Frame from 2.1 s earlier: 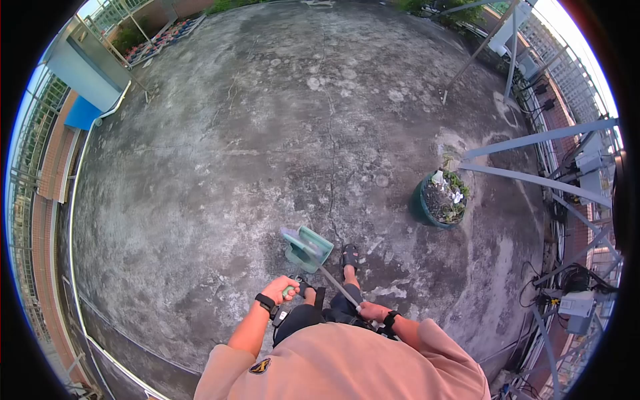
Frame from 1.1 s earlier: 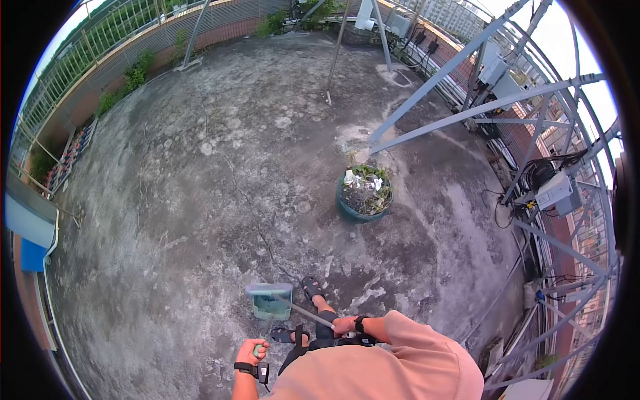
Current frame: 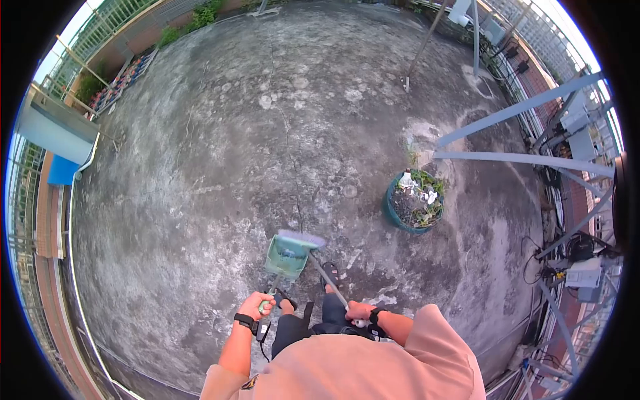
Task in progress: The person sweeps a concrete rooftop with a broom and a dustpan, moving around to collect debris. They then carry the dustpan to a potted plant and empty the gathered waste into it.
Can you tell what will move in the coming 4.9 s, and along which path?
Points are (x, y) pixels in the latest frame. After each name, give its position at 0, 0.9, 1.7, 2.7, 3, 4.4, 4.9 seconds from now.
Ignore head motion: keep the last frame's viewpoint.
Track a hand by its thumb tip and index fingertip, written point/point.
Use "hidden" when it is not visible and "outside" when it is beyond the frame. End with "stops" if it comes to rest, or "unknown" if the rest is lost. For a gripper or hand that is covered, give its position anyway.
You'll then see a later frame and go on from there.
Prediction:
green long-handled dustpan: (287, 257) (224, 247) (215, 240) (201, 238) (187, 243) (166, 212) (160, 218)
broom with purple bristles: (325, 275) (311, 217) (264, 199) (248, 217) (234, 188) (209, 170) (215, 218)
left hand: (271, 296)/(271, 299) (238, 284)/(234, 287) (227, 284)/(229, 280) (214, 272)/(216, 272) (201, 271)/(201, 275) (172, 243)/(173, 247) (162, 245)/(164, 248)
right hand: (348, 316)/(349, 313) (321, 260)/(323, 257) (292, 235)/(298, 234) (281, 248)/(285, 246) (255, 215)/(257, 214) (229, 195)/(233, 188) (247, 226)/(252, 221)

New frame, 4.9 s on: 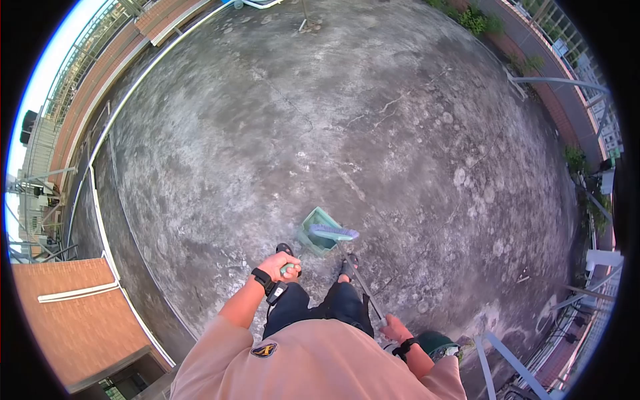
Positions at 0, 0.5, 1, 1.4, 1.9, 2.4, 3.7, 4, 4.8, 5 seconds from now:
green long-handled dustpan: (319, 230) (270, 205) (250, 193) (250, 192) (260, 175) (244, 177) (246, 179) (240, 182) (232, 161) (245, 146)
broom with purple bristles: (360, 279) (355, 191) (296, 247) (321, 192) (317, 185) (293, 201) (326, 166) (300, 229) (332, 161) (335, 151)
left hand: (298, 261)/(296, 266) (268, 239)/(265, 242) (256, 226)/(253, 228) (251, 228)/(248, 230) (249, 213)/(249, 218) (240, 211)/(239, 214) (242, 211)/(242, 214) (242, 213)/(241, 216) (231, 191)/(229, 193) (235, 176)/(232, 179)
right hand: (380, 330)/(384, 326) (354, 238)/(359, 240) (315, 302)/(322, 298) (343, 244)/(344, 223) (335, 233)/(333, 216) (319, 239)/(324, 222) (340, 208)/(344, 194) (327, 267)/(330, 252) (336, 204)/(344, 197) (328, 191)/(335, 188)

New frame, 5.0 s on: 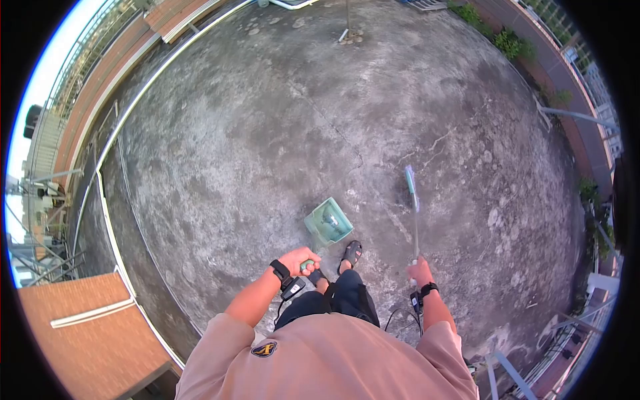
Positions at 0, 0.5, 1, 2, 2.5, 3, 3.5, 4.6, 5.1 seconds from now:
green long-handled dustpan: (328, 222) (342, 210) (332, 186) (357, 201) (353, 204) (347, 201) (344, 197) (404, 242) (404, 239)
broom with purple bristles: (416, 225) (368, 259) (408, 231) (418, 266) (350, 257) (412, 256) (344, 249) (413, 299) (374, 282)
left hand: (319, 259)/(315, 262) (319, 233)/(315, 236) (317, 222)/(313, 222) (319, 228)/(316, 227) (323, 231)/(321, 231) (324, 232)/(321, 233) (327, 230)/(324, 231) (363, 256)/(360, 255) (373, 249)/(370, 247)
right hand: (409, 268)/(413, 264) (379, 307)/(377, 297) (387, 270)/(390, 268) (393, 296)/(395, 295) (333, 306)/(335, 301) (387, 291)/(389, 291) (333, 303)/(336, 302) (376, 317)/(379, 320) (341, 315)/(341, 317)

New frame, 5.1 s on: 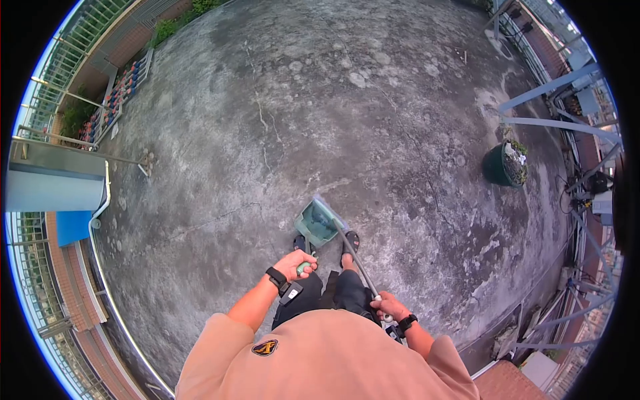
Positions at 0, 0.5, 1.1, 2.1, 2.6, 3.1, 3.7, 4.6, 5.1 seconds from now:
green long-handled dustpan: (318, 223) (307, 222) (307, 222) (301, 228) (278, 234) (237, 226) (236, 213) (226, 233) (222, 244)
broom with purple bristles: (355, 259) (401, 215) (361, 250) (370, 205) (332, 249) (281, 165) (290, 224) (274, 196) (264, 205)
left hand: (314, 259)/(312, 261) (306, 266)/(305, 266) (304, 263)/(301, 264) (313, 269)/(309, 271) (301, 267)/(300, 269) (259, 256)/(258, 259) (249, 245)/(249, 248) stops
right hand: (372, 304)/(376, 302) (393, 251)/(395, 249) (354, 306)/(362, 296) (380, 249)/(385, 229) (362, 299)/(367, 278) (314, 201)/(315, 181) (346, 244)/(337, 228) (312, 226)/(309, 209) (309, 221)/(305, 206)

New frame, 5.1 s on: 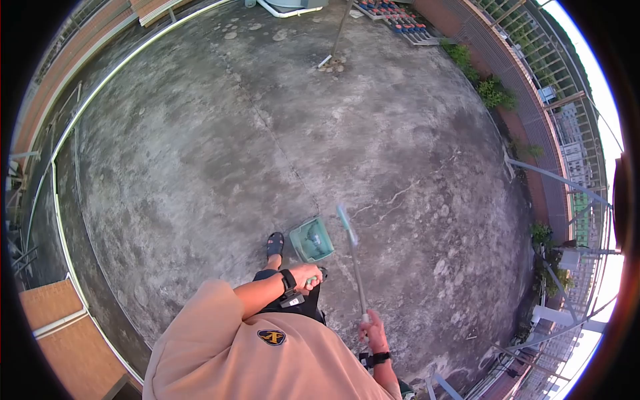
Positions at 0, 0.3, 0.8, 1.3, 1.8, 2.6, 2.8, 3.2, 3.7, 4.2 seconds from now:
green long-handled dustpan: (311, 240) (315, 241) (318, 243) (323, 243) (304, 234) (287, 169) (294, 161) (284, 157) (259, 147) (261, 147)
broom with purple bristles: (358, 273) (390, 239) (335, 292) (387, 232) (331, 279) (382, 162) (368, 171) (304, 209) (345, 163) (290, 203)
left hand: (322, 278)/(319, 278) (324, 280)/(320, 281) (322, 276)/(319, 277) (321, 281)/(319, 284) (323, 275)/(322, 274) (277, 206)/(275, 210) (276, 197)/(274, 201) (265, 184)/(263, 188) (256, 183)/(252, 184) (261, 177)/(257, 179)
right hand: (363, 325)/(368, 311) (391, 274)/(394, 267) (349, 341)/(352, 328) (389, 276)/(393, 264) (342, 334)/(347, 321) (383, 198)/(388, 190) (365, 205)/(369, 197) (327, 263)/(329, 250) (348, 201)/(356, 195) (300, 253)/(309, 240)

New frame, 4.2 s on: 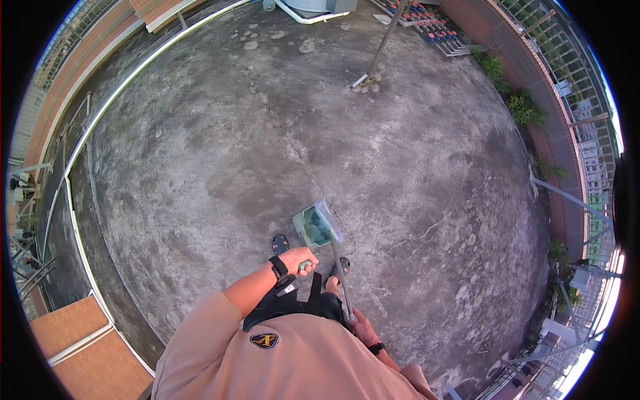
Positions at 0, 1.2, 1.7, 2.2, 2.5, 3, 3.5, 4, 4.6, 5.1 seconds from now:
green long-handled dustpan: (315, 226) (313, 229) (299, 201) (318, 187) (318, 185) (275, 166) (256, 162) (240, 152) (245, 149) (303, 145)
broom with purple bristles: (341, 272) (343, 272) (390, 197) (350, 237) (359, 224) (358, 159) (306, 209) (325, 129) (291, 206) (330, 204)
left hand: (317, 261)/(314, 264) (317, 262)/(313, 264) (302, 239)/(299, 242) (311, 220)/(310, 226) (312, 221)/(310, 225) (281, 205)/(279, 208) (270, 192)/(267, 194) (255, 184)/(253, 188) (249, 178)/(247, 181) (280, 181)/(279, 183)
right hand: (352, 323)/(359, 307) (357, 324)/(358, 313) (397, 233)/(402, 226) (374, 282)/(372, 273) (383, 273)/(383, 264) (362, 193)/(364, 191) (333, 257)/(337, 250) (338, 162)/(340, 160) (314, 257)/(318, 253) (337, 258)/(343, 247)

